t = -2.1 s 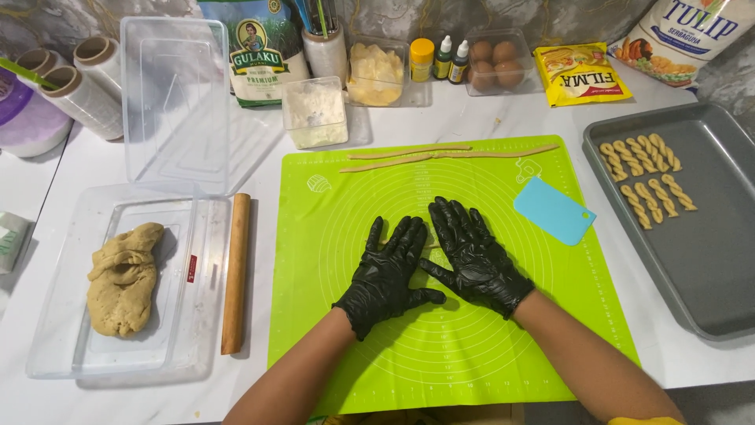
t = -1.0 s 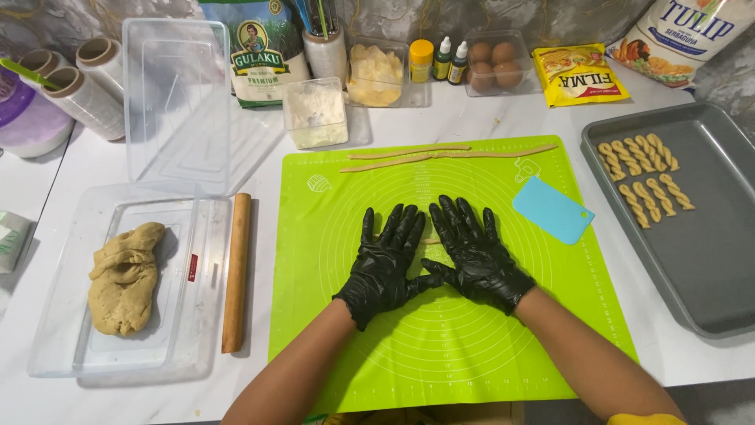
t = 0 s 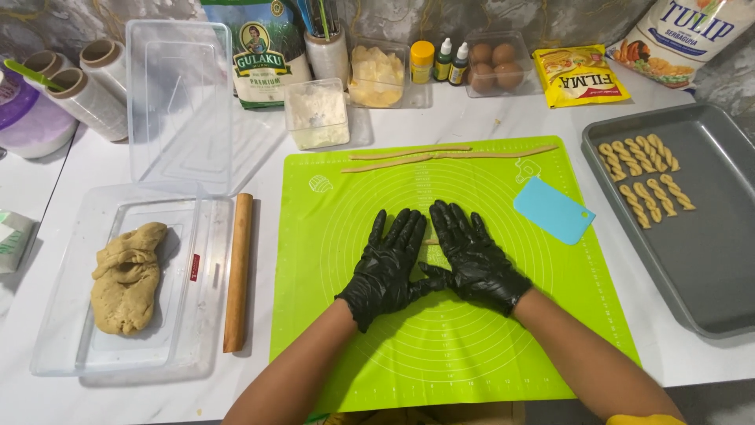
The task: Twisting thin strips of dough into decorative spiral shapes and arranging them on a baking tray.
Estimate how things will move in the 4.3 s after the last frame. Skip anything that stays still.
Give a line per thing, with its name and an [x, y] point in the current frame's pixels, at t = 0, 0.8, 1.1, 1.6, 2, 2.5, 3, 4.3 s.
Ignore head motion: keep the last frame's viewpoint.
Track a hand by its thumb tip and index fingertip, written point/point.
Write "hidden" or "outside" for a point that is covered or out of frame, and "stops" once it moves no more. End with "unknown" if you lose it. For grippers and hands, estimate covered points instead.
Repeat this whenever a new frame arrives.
right hand: [423, 281]/[428, 217] [423, 291]/[423, 228] [423, 293]/[424, 231] [437, 285]/[441, 230] [436, 281]/[440, 226] [423, 278]/[421, 228] [426, 282]/[433, 226] [427, 283]/[445, 225]

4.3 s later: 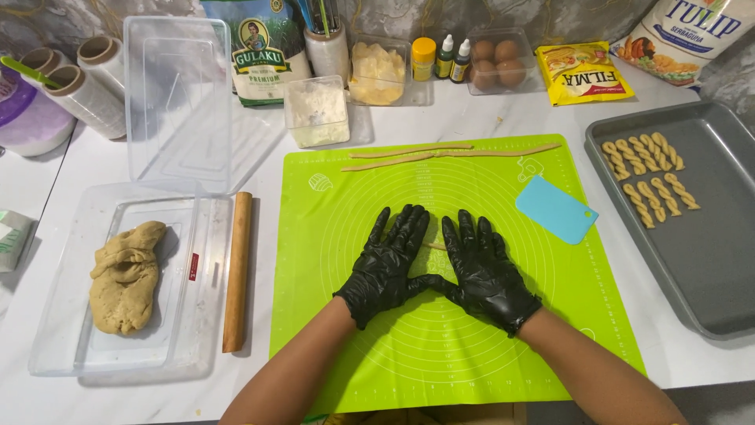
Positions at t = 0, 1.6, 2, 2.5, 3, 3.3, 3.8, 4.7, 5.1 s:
thin dough strip: [434, 246] [427, 250] [429, 262] [428, 239] [430, 248] [431, 249] [428, 248] stops
left hand: [441, 285]/[428, 219] [402, 258]/[411, 226] [397, 260]/[399, 238] [386, 241]/[389, 228] [432, 274]/[428, 239] [432, 278]/[431, 242] [428, 273]/[432, 230] [415, 267]/[419, 227] [410, 259]/[409, 216]
right hand: [428, 284]/[446, 225] [444, 291]/[441, 248] [455, 284]/[461, 260] [463, 248]/[466, 231] [440, 279]/[431, 242] [434, 280]/[429, 239] [429, 271]/[428, 228] [422, 272]/[421, 232] [442, 261]/[435, 226]

